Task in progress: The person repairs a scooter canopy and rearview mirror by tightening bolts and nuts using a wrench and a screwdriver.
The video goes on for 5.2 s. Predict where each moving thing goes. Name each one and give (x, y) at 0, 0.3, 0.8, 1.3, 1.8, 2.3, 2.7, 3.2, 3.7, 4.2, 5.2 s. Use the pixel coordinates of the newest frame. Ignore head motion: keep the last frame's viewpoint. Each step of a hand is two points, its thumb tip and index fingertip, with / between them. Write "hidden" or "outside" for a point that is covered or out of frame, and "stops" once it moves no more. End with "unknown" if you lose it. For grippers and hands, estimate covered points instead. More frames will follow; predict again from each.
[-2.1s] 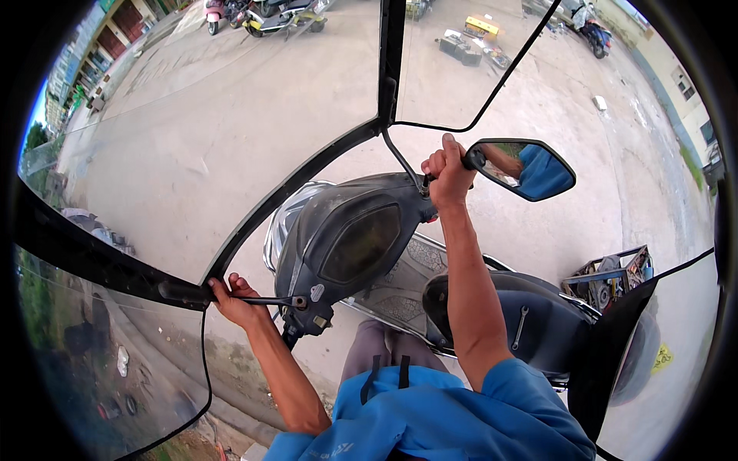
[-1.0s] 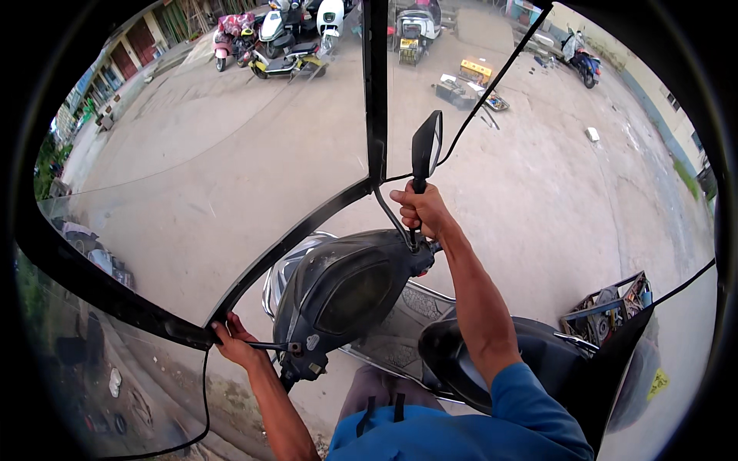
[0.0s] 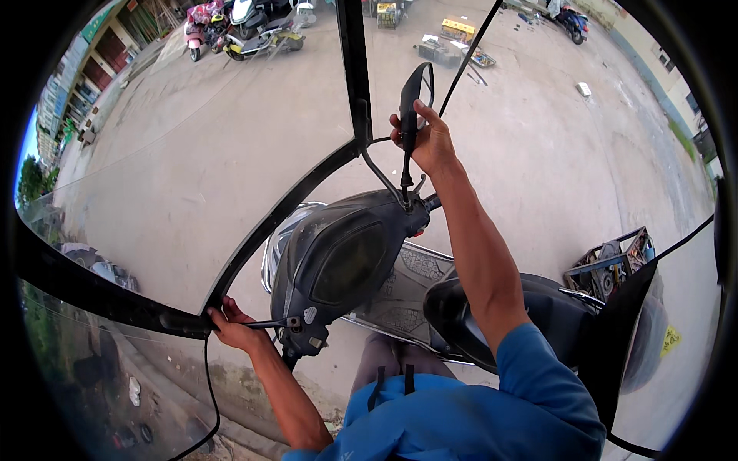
black rearview mirror: (415, 101) (417, 99) (422, 99) (422, 99) (422, 99) (450, 109) (455, 111) (470, 122) (474, 125) (474, 124) (468, 122)
steel open-end wrench: hidden hidden hidden (532, 322) (508, 307) (420, 232) (424, 229) (467, 201) (459, 193) (425, 247) (460, 209)
black scooter canopy with clear windshield: (202, 144) (202, 137) (204, 135) (241, 106) stops
left hand: (208, 309)/(210, 302) (207, 310)/(210, 301) (207, 311)/(214, 304) (247, 324)/(223, 314) (387, 160)/(362, 143) (427, 147)/(413, 154) (431, 149)/(415, 157) (435, 165)/(422, 164) (438, 164)/(423, 161) (441, 157)/(423, 166) (433, 160)/(420, 168)
right hand: (418, 99)/(410, 105) (412, 95)/(409, 100) (459, 164)/(452, 164) (511, 340)/(522, 336) (477, 312)/(470, 313) (397, 250)/(388, 252) (399, 245)/(392, 239) (440, 184)/(440, 187) (436, 161)/(433, 165) (419, 250)/(405, 247) (431, 203)/(435, 220)

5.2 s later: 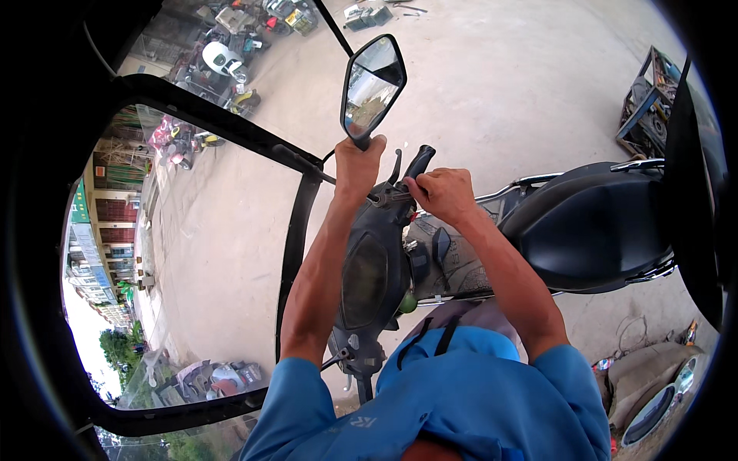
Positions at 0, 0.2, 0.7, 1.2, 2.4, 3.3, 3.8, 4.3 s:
steel open-end wrench: (401, 191) (395, 178) (421, 158) (394, 221) (399, 224) (397, 174) (434, 190) (390, 222)
right hand: (409, 180)/(426, 191) (395, 154)/(409, 161) (431, 158)/(443, 168) (404, 235)/(406, 235) (411, 243)/(413, 234) (389, 140)/(396, 146) (447, 194)/(447, 197) (397, 244)/(400, 230)

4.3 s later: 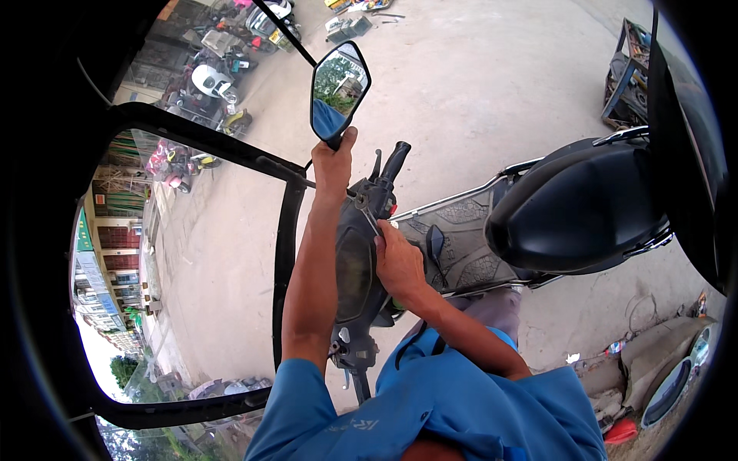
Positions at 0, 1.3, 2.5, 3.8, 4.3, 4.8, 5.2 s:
black rearview mirror: (339, 93) (351, 91) (354, 90) (347, 92) (377, 105) (358, 131) (359, 125)
steel open-end wrench: (370, 218) (389, 189) (393, 186) (390, 185) (388, 208) (375, 221) (389, 191)
left hand: (354, 129)/(348, 152) (359, 130)/(353, 155) (365, 128)/(358, 152) (359, 130)/(354, 155) (370, 139)/(370, 149) (365, 158)/(362, 156) (368, 150)/(365, 128)
right hand: (379, 238)/(381, 225) (391, 173)/(398, 181) (410, 187)/(413, 186) (400, 180)/(401, 186) (403, 206)/(401, 218) (384, 231)/(378, 232) (401, 190)/(399, 200)

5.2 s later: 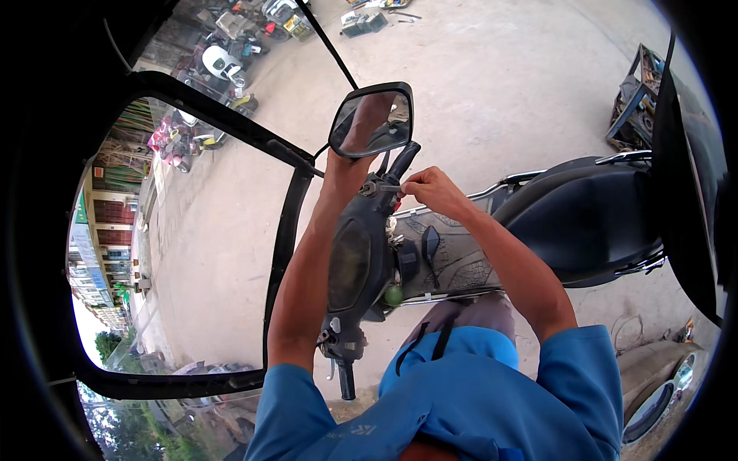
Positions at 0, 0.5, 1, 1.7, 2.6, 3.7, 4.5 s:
black rearview mirror: (371, 121) (380, 101) (371, 100) (379, 96) (381, 102) (372, 102) (372, 117)
steel open-end wrench: (393, 188) (386, 187) (370, 207) (350, 234) (376, 195) (382, 178) (382, 188)
left hand: (378, 146)/(377, 124) (371, 134)/(368, 134) (372, 127)/(370, 132) (372, 131)/(368, 135) (369, 137)/(367, 138) (365, 135)/(362, 131) (370, 144)/(365, 147)
right hand: (405, 188)/(402, 197) (406, 183)/(403, 195) (300, 257)/(297, 253) (353, 240)/(364, 247) (388, 200)/(395, 207) (389, 176)/(397, 183) (392, 193)/(399, 202)

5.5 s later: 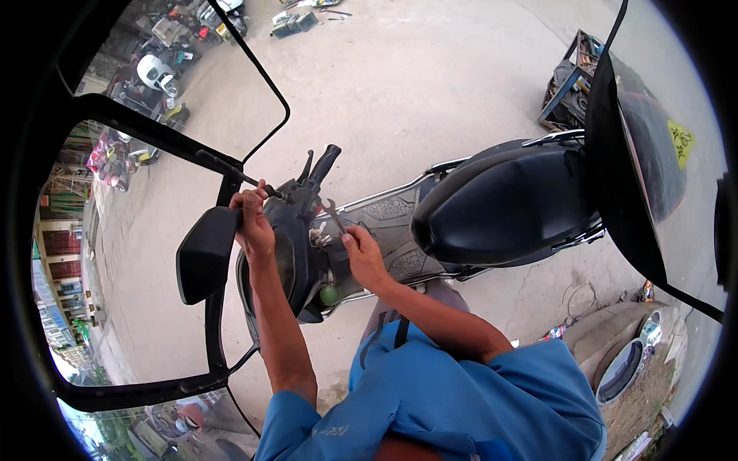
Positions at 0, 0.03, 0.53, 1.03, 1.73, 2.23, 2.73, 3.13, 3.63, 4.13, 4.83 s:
black rearview mirror: (208, 252) (205, 255) (204, 253) (203, 214) (210, 194) (217, 182) (206, 198) (211, 195) (210, 193) (214, 205) (218, 193)
steel open-end wrench: (338, 222) (356, 217) (483, 192) (471, 215) stops
black scooter canopy with clear windshield: (127, 254) (127, 254) (127, 254) (127, 254) (127, 254) (127, 254) (132, 239) (140, 239) (144, 270) (143, 284) (155, 277)
left hand: (250, 195)/(253, 206) (249, 196)/(253, 206) (241, 190)/(248, 209) (241, 184)/(246, 195) (201, 192)/(201, 194) (244, 280)/(236, 284) (238, 346)/(246, 354) (241, 353)/(237, 353) (259, 374)/(258, 373) (262, 285)/(258, 281) (241, 340)/(255, 342)
right hand: (347, 236)/(345, 234) (369, 232)/(367, 230) (485, 206)/(491, 194) (295, 179)/(292, 165) (249, 197)/(260, 183) (246, 191)/(259, 185) (227, 212)/(245, 204) (230, 211)/(244, 200) (229, 210)/(245, 196) (244, 212)/(266, 204) (248, 199)/(267, 194)

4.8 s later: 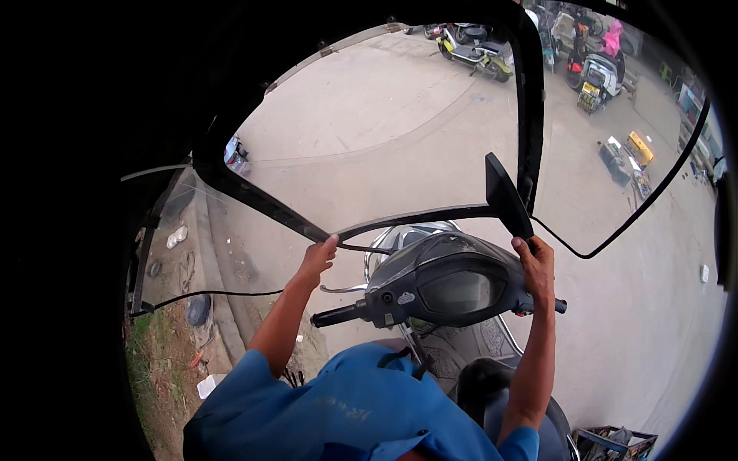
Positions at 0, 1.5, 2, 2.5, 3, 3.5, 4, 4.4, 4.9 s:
black rearview mirror: (507, 199) (519, 200) (519, 193) (520, 193) (501, 199) (505, 266) (595, 313) (616, 249) (593, 213)
black scooter canopy with clear windshield: (386, 127) (418, 98) (407, 113) (408, 110) (405, 99) (411, 99) (404, 122) stops
left hand: (339, 237)/(336, 246) (320, 211)/(321, 216) (314, 227)/(317, 230) (313, 224)/(315, 227) (314, 224)/(317, 227) (315, 221)/(319, 226) (319, 226)/(321, 229) (320, 224)/(321, 227) (321, 222)/(323, 222)
right hand: (513, 238)/(517, 252) (515, 233)/(521, 241) (524, 233)/(520, 251) (521, 235)/(518, 251) (501, 234)/(517, 230) (524, 264)/(531, 267) (576, 265)/(566, 282) (573, 238)/(575, 254) (550, 225)/(562, 240)

